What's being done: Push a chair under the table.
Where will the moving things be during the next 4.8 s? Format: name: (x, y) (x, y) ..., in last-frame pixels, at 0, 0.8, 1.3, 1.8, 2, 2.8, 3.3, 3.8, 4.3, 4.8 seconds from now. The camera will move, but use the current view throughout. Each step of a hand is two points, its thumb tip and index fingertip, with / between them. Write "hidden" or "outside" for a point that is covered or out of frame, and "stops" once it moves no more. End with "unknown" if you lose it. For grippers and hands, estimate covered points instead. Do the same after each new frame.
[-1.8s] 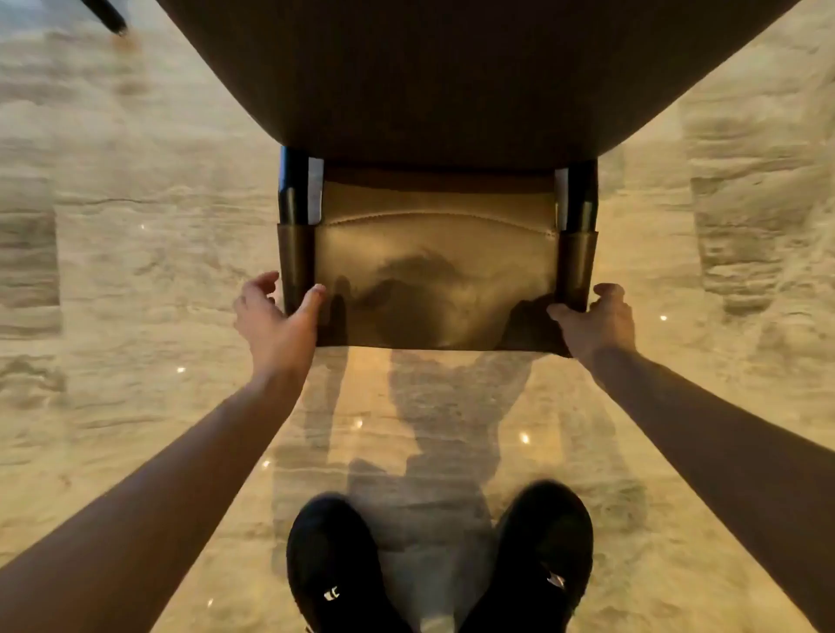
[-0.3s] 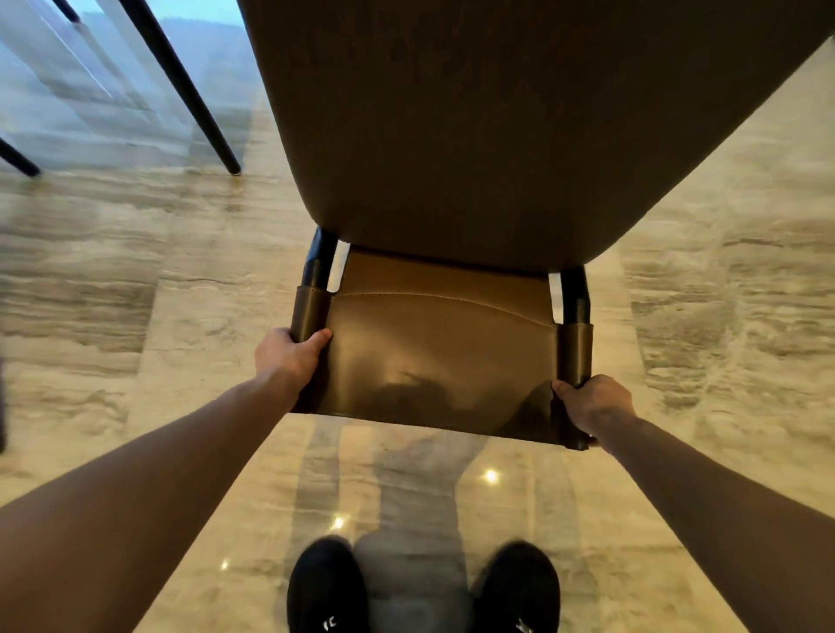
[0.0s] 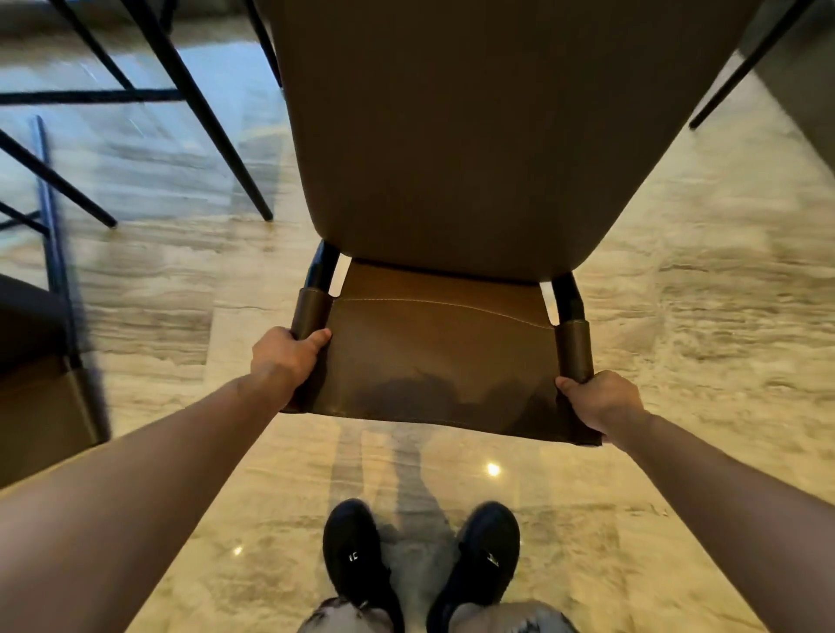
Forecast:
brown leather bar stool: (450, 241) outside hidden outside outside outside outside outside outside outside
left hand: (325, 326)/(304, 344) outside unknown
right hand: (557, 377)/(579, 395) outside outside outside outside outside outside outside outside outside

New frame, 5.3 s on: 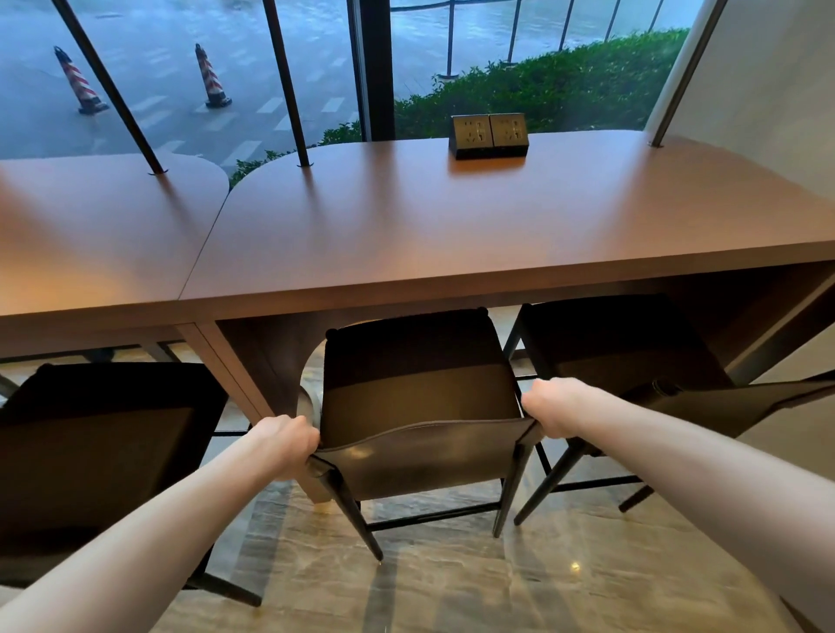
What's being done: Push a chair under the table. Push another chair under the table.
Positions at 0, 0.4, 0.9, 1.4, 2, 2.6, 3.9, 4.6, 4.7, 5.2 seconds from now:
brown leather bar stool: (420, 424) (426, 411) (437, 416) (443, 419) (442, 422) (440, 421) (439, 419) (438, 429) stops
left hand: (303, 449)/(303, 445) (324, 457)/(326, 449) (336, 451)/(336, 448) (338, 434)/(334, 434) (334, 435)/(329, 431) (330, 434)/(328, 431) (359, 443)/(361, 431) (262, 444)/(280, 429) (211, 462)/(232, 444) outside
right hand: (548, 414)/(541, 408) (557, 386)/(547, 380) (571, 402)/(563, 401) (579, 413)/(571, 411) (578, 423)/(567, 422) (576, 423)/(564, 421) (524, 430)/(512, 409) (335, 409)/(331, 371) (286, 424)/(284, 384) outside

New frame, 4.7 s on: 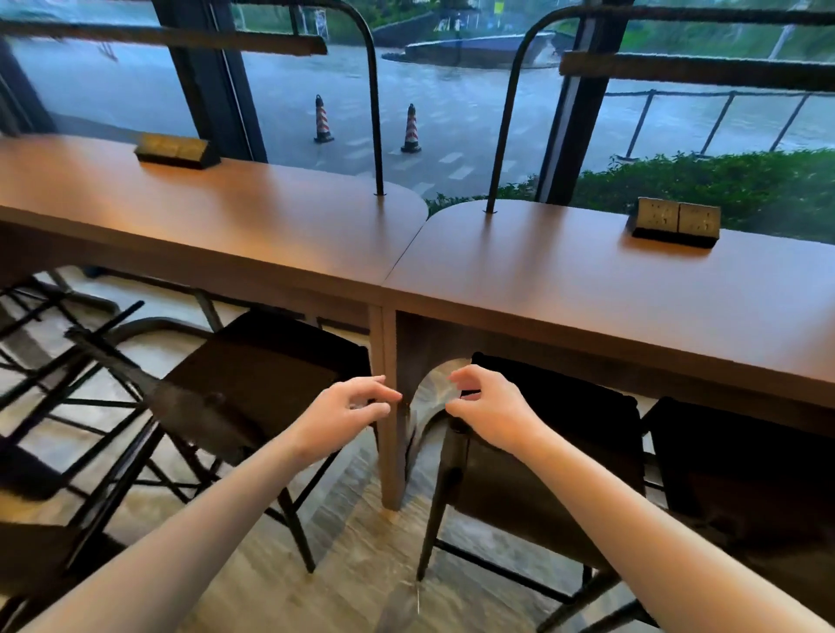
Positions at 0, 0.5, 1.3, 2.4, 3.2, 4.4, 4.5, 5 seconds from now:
left hand: (389, 405)/(405, 399) (107, 461)/(133, 432) unknown
right hand: (445, 401)/(449, 371) (159, 448)/(175, 395) outside unknown

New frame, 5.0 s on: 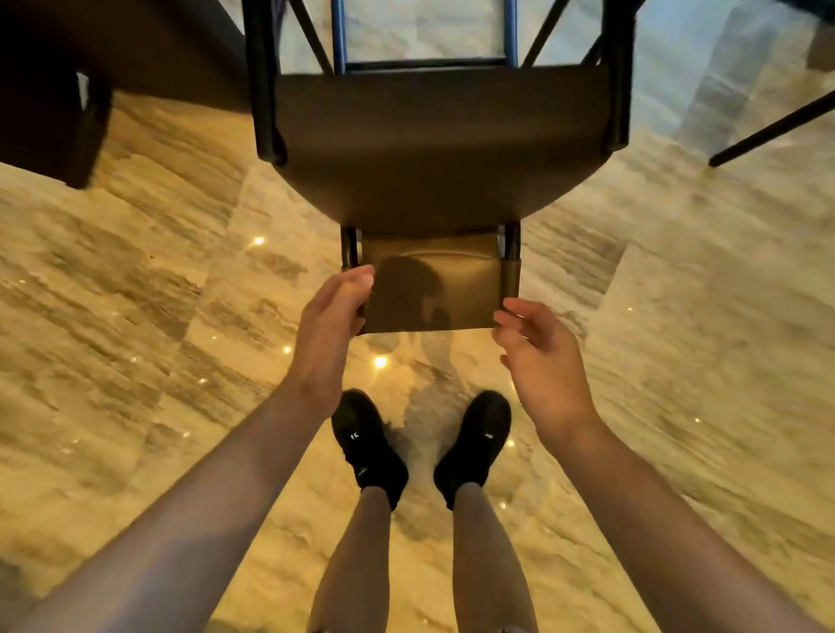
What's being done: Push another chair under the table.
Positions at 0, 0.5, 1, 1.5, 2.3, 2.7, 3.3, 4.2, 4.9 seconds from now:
brown leather bar stool: (437, 170) (437, 170) (431, 208) (431, 208) (431, 205) (431, 204) (431, 125) hidden hidden
left hand: (368, 273)/(385, 262) (368, 287)/(363, 281) (367, 275)/(362, 277) (367, 282)/(362, 285) (368, 281)/(359, 283) (348, 290)/(340, 300) (256, 319)/(181, 301) unknown
right hand: (498, 326)/(501, 297) (488, 307)/(493, 292) (501, 286)/(517, 287) (497, 286)/(505, 289) (498, 288)/(506, 290) (524, 299)/(535, 309) (642, 323)/(651, 350) unknown

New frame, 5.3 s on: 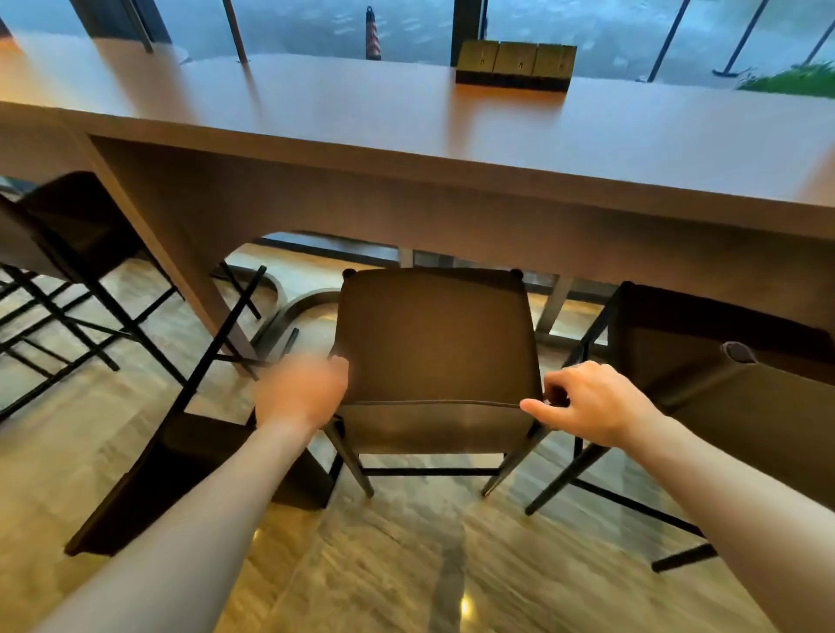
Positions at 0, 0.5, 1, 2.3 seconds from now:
brown leather bar stool: (434, 378) (432, 348) (437, 341) (434, 332)
left hand: (332, 352)/(324, 397) (338, 313)/(332, 356) (336, 312)/(330, 351) (341, 374)/(328, 391)
right hand: (522, 395)/(554, 403) (521, 331)/(548, 359) (519, 332)/(546, 354) (519, 347)/(544, 372)

